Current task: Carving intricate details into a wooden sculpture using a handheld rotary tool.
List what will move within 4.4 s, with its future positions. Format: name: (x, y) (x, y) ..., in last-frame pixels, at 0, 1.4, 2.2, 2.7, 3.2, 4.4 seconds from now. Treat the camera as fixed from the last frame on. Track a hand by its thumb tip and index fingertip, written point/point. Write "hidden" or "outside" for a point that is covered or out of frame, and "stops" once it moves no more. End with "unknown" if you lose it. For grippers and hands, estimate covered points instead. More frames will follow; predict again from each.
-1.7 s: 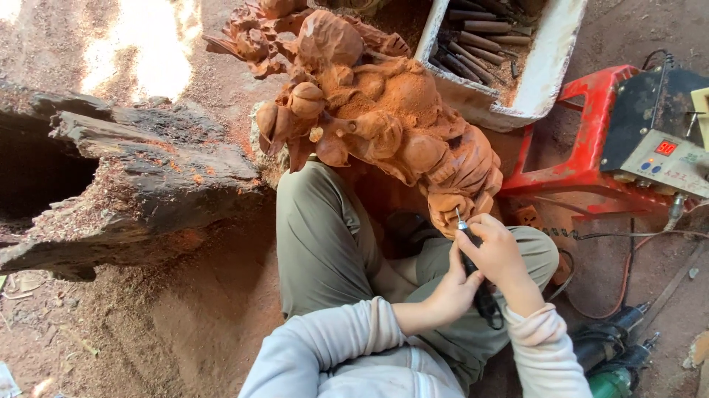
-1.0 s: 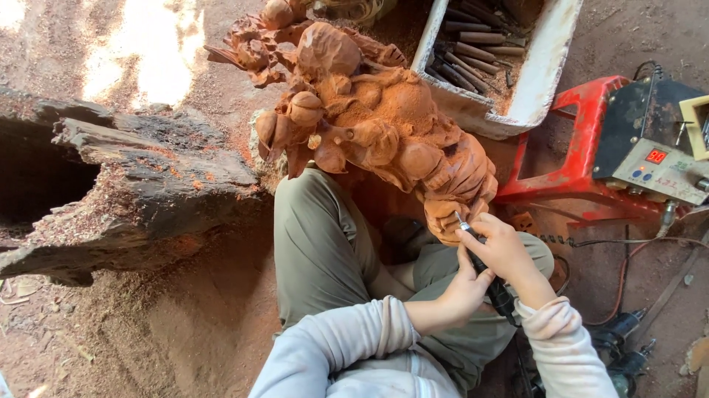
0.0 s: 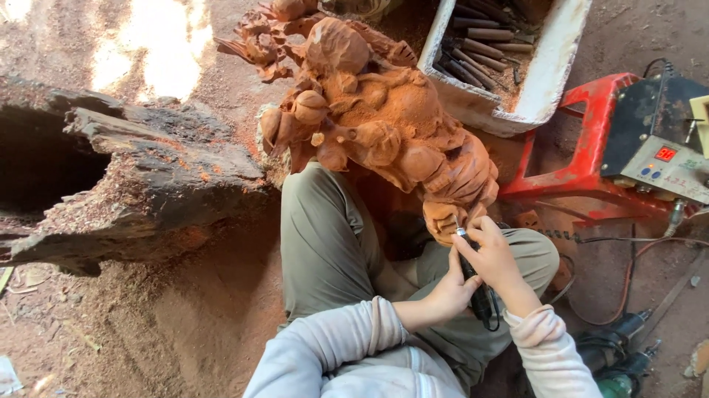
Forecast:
black handheld rotary tool: (474, 274) (460, 277) (458, 283) (456, 284) (450, 285) (450, 286)
left hand: (477, 279)/(456, 241) (464, 276)/(445, 249) (460, 286)/(446, 252) stops
right hand: (455, 240)/(464, 244) (434, 245)/(458, 256) (431, 248)/(455, 260) (431, 248)/(454, 260) (431, 247)/(454, 260) (442, 247)/(459, 264)

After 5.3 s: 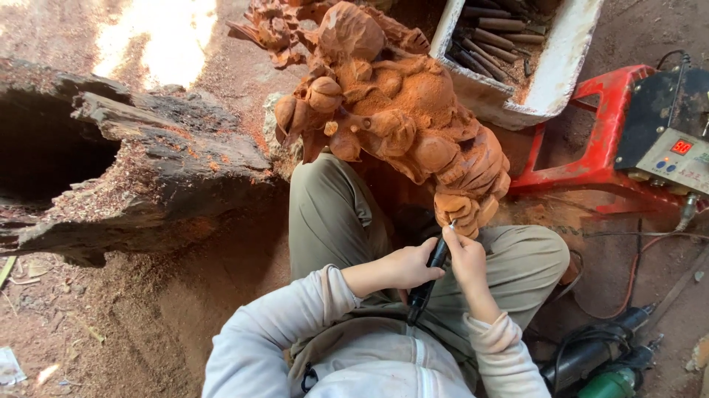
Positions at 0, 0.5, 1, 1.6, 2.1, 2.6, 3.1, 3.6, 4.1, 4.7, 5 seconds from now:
black handheld rotary tool: (430, 273) (443, 275) (447, 278) (439, 275) (459, 273) (473, 274) (475, 272) (474, 273) (491, 267) (499, 264) (494, 267)
left hand: (443, 272)/(432, 242) (452, 283)/(445, 248) (458, 283)/(446, 249) (452, 280)/(440, 245) (469, 278)/(458, 244) (477, 279)/(463, 243) (478, 278)/(459, 242) (476, 278)/(459, 242) (494, 271)/(473, 240) (505, 264)/(483, 241) (503, 266)/(480, 242)
right hand: (445, 228)/(446, 258) (449, 238)/(452, 259) (447, 239)/(455, 262) (444, 235)/(451, 261) (451, 235)/(466, 247) (461, 236)/(470, 235) (458, 237)/(466, 237) (456, 237)/(466, 241) (466, 233)/(474, 230) (469, 232)/(480, 235) (467, 234)/(476, 236)

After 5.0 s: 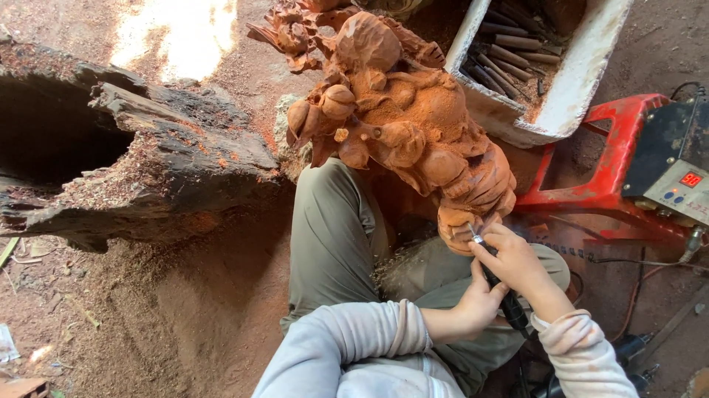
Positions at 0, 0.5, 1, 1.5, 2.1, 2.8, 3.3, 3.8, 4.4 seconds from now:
black handheld rotary tool: (498, 283) (492, 285) (493, 282) (486, 281) (487, 281) (483, 282) (479, 283) (475, 284) (473, 282)
left hand: (508, 283)/(486, 256) (500, 286)/(477, 254) (497, 285)/(476, 253) (493, 285)/(473, 254) (493, 285)/(475, 253) (488, 286)/(473, 251) (485, 289)/(471, 253) (481, 288)/(464, 252) (478, 286)/(463, 251)

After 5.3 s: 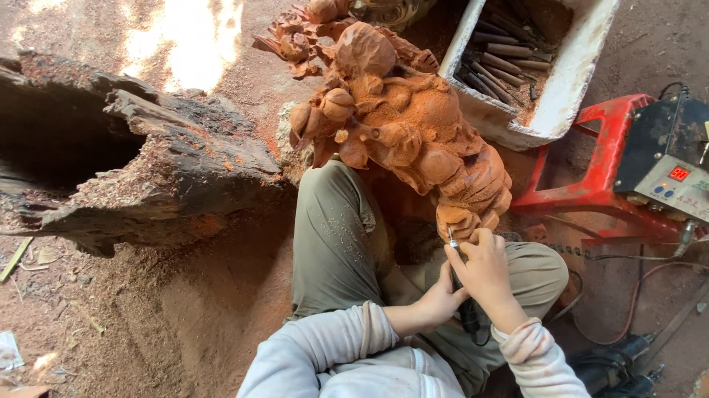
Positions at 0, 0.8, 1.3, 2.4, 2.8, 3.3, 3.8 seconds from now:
black handheld rotary tool: (463, 287) (451, 292) (447, 288) stops
left hand: (469, 290)/(455, 259) (460, 294)/(452, 262) (454, 288)/(449, 259) (451, 287)/(447, 255) (448, 285)/(444, 254) (452, 291)/(447, 258) (450, 292)/(445, 260)
right hand: (449, 250)/(458, 250) (442, 253)/(460, 264) (439, 249)/(454, 263) (440, 247)/(456, 266) (440, 245)/(455, 263) (446, 248)/(458, 268) (446, 249)/(457, 269)

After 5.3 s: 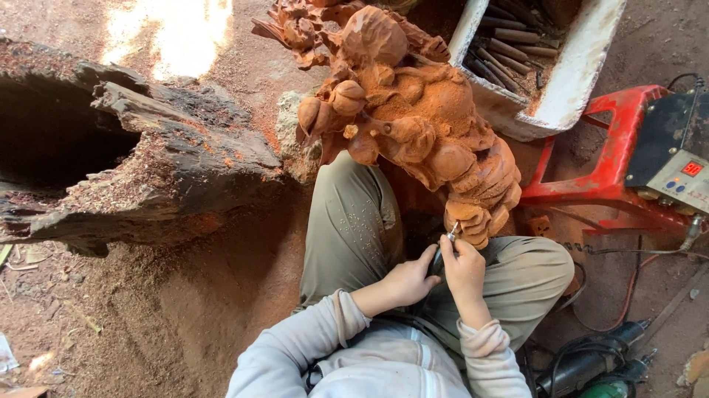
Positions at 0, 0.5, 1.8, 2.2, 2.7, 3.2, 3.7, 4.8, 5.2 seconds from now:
black handheld rotary tool: (433, 274) (463, 284) (458, 286) (461, 287) (457, 283) (467, 280) stops
left hand: (437, 281)/(433, 249) (464, 285)/(461, 256) (467, 288)/(460, 257) (470, 291)/(461, 260) (465, 285)/(458, 253) (473, 285)/(468, 255) (469, 283)/(463, 251) stops
right hand: (443, 240)/(449, 260) (453, 244)/(469, 257) (450, 245)/(468, 259) (451, 247)/(469, 262) (450, 242)/(466, 255) (466, 240)/(477, 255) (455, 240)/(470, 255) stops

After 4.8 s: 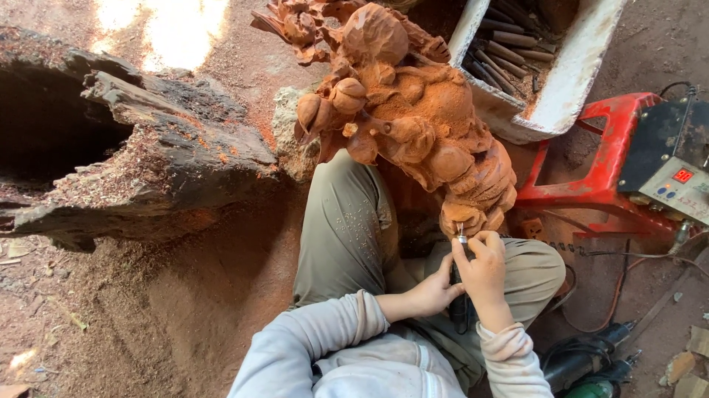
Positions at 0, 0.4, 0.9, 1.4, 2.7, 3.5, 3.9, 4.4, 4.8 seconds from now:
black handheld rotary tool: (461, 282) (459, 282) (456, 281) (461, 279) (488, 279) (480, 280) (481, 276) stops
left hand: (463, 287)/(457, 255) (459, 283)/(454, 254) (464, 284)/(458, 253) (469, 285)/(462, 252) (494, 277)/(482, 267) (484, 278)/(471, 269) (487, 278)/(473, 266) (477, 278)/(466, 267) (482, 270)/(470, 259)
right hand: (452, 242)/(466, 256) (447, 243)/(463, 256) (452, 240)/(466, 256) (454, 239)/(466, 251) (464, 243)/(482, 255) (463, 243)/(481, 256) (466, 241)/(481, 253) stops

